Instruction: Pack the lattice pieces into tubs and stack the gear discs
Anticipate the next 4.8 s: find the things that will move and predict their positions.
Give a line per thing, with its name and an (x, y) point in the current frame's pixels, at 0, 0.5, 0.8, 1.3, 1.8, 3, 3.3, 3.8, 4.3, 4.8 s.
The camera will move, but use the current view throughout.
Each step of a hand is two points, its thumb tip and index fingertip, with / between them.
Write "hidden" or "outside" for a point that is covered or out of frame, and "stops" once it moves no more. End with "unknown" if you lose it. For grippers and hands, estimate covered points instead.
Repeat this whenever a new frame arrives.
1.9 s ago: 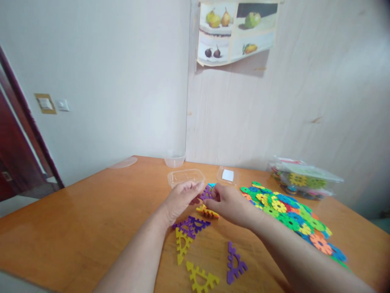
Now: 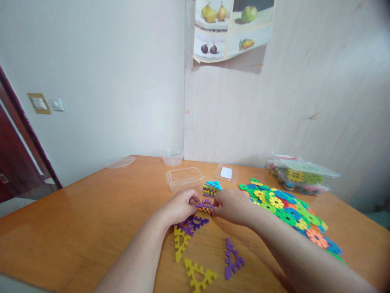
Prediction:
dark purple triangular lattice piece: (197, 222) (197, 222) (194, 223) (200, 200) (203, 199) (202, 205) stops
purple triangular lattice piece: (185, 227) (185, 227) (185, 227) (185, 227) (185, 227) (185, 227) (185, 226) (197, 199) (198, 192) (205, 193)
left hand: (194, 211)/(199, 205) (191, 205)/(194, 202) (191, 205)/(193, 202) (197, 194)/(195, 198) (199, 197)/(197, 192) (191, 201)/(193, 198) (191, 200)/(194, 198) (201, 191)/(198, 197) (200, 194)/(199, 191) (198, 191)/(196, 192)
right hand: (214, 209)/(218, 212) (204, 226)/(206, 224) (201, 227)/(206, 228) (208, 198)/(210, 208) (207, 204)/(205, 198) (194, 235)/(186, 232) (198, 230)/(189, 229) (205, 198)/(201, 193) (203, 192)/(204, 188) (209, 198)/(206, 196)

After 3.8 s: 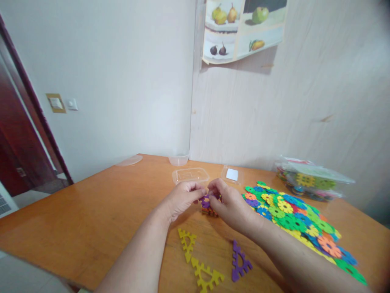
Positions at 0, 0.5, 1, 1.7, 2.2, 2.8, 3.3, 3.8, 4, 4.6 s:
purple triangular lattice piece: (204, 199) (205, 192) (212, 193) (213, 204) (213, 203) (212, 205) (212, 205) (212, 205) (212, 205) hidden
yellow triangular lattice piece: (187, 243) (187, 243) (187, 243) (187, 243) (187, 243) (187, 243) (195, 220) (211, 203) (212, 204) (214, 205)
purple triangular lattice piece: (240, 262) (240, 262) (240, 262) (240, 262) (240, 262) (240, 262) (240, 262) (240, 262) (240, 262) (240, 251)
left hand: (208, 191)/(205, 197) (207, 194)/(206, 192) (205, 192)/(203, 192) (201, 201)/(201, 199) (200, 208)/(204, 201) (195, 195)/(197, 193) (191, 189)/(192, 188) (194, 190)/(194, 191) stops
right hand: (212, 199)/(208, 194) (210, 193)/(211, 189) (216, 199)/(213, 196) (221, 215)/(215, 199) (220, 208)/(216, 200) (180, 254)/(194, 237) (201, 227)/(200, 217) (217, 207)/(218, 201) (222, 211)/(221, 205) (245, 264)/(241, 255)

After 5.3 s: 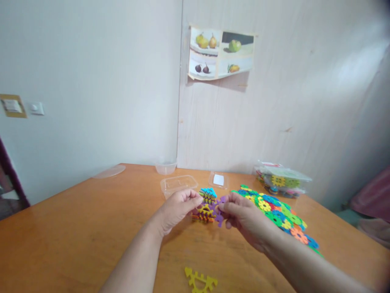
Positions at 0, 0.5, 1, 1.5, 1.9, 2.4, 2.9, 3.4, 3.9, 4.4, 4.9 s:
purple triangular lattice piece: (220, 209) (205, 201) (206, 205) (206, 209) (205, 208) (205, 210) (205, 210) (205, 210) (205, 210) hidden hidden
yellow triangular lattice piece: (200, 282) (200, 282) (200, 282) (200, 282) (200, 282) (199, 274) (212, 211) (204, 217) (206, 204) stops
left hand: (204, 200)/(202, 204) (206, 206)/(204, 206) (192, 205)/(195, 203) (195, 217)/(200, 210) (192, 216)/(198, 209) (188, 204)/(191, 202) (215, 212)/(211, 213) (211, 209)/(210, 210) (180, 185)/(179, 187) (173, 191)/(172, 185) (161, 195)/(165, 193)
right hand: (219, 205)/(223, 206) (214, 202)/(214, 196) (217, 211)/(216, 214) (216, 216)/(216, 216) (216, 212)/(216, 211) outside/(201, 274) (208, 220)/(214, 213) (216, 215)/(208, 211) (215, 206)/(214, 208) (222, 204)/(219, 209) (229, 200)/(228, 209)

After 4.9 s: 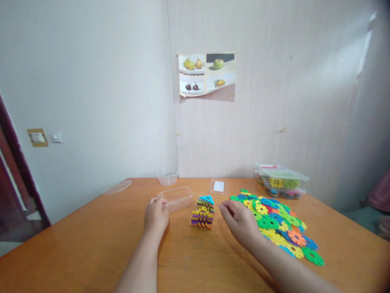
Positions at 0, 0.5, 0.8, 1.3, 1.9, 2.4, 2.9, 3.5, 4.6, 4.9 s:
purple triangular lattice piece: hidden hidden hidden hidden hidden hidden hidden hidden (199, 210) (181, 246)
yellow triangular lattice piece: (202, 212) (202, 212) (202, 212) (202, 212) (202, 212) (200, 211) (195, 210) (173, 253) (170, 260) (170, 260)
clear rectangular plastic tub: (175, 199) (162, 214) (179, 260) (187, 262) (185, 263) stops
left hand: (164, 206)/(167, 204) (138, 220)/(139, 217) (150, 243)/(150, 244) (161, 231)/(161, 235) (163, 231)/(164, 237) stops
right hand: (223, 207)/(224, 216) (230, 200)/(230, 208) (225, 206)/(224, 213) (221, 211)/(218, 215) (207, 214)/(209, 212) (204, 219)/(209, 215) (197, 216)/(197, 206) (185, 250)/(177, 241) (200, 218)/(202, 212) (184, 254)/(183, 246)

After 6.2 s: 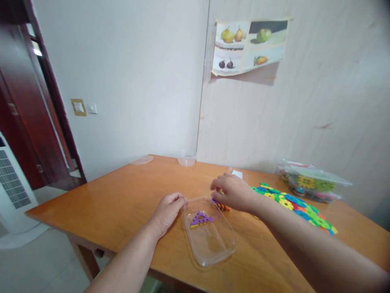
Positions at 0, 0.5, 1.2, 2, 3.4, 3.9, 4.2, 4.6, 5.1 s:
dark purple triangular lattice piece: hidden hidden hidden hidden hidden hidden (219, 198) (221, 192) (201, 211)
purple triangular lattice piece: hidden hidden hidden (219, 197) (200, 215) stops
yellow triangular lattice piece: hidden (220, 197) (198, 216) (201, 217) hidden hidden hidden hidden hidden
right hand: (214, 194)/(213, 192) (221, 202)/(225, 200) (204, 223)/(201, 215) (225, 204)/(225, 200) (206, 222)/(204, 206) (215, 196)/(216, 192) (223, 202)/(224, 198) (221, 199)/(225, 195) (205, 219)/(199, 205)

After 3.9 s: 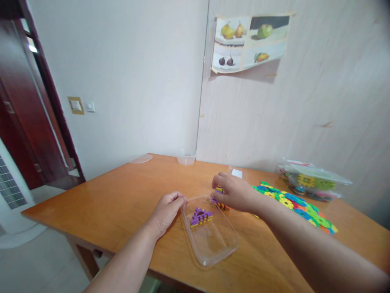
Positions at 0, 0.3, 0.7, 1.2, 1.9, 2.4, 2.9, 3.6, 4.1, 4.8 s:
purple triangular lattice piece: hidden hidden hidden hidden (220, 199) (213, 192) (199, 212) stops
dark purple triangular lattice piece: hidden (219, 198) (220, 191) (201, 211) (201, 214) (201, 214) hidden hidden hidden hidden
right hand: (214, 196)/(215, 191) (222, 201)/(224, 197) (220, 198)/(224, 195) (205, 219)/(198, 204) (221, 205)/(220, 199) (216, 198)/(215, 190) (208, 209)/(203, 196) (204, 216)/(200, 212) (214, 200)/(211, 198) (222, 200)/(227, 201)

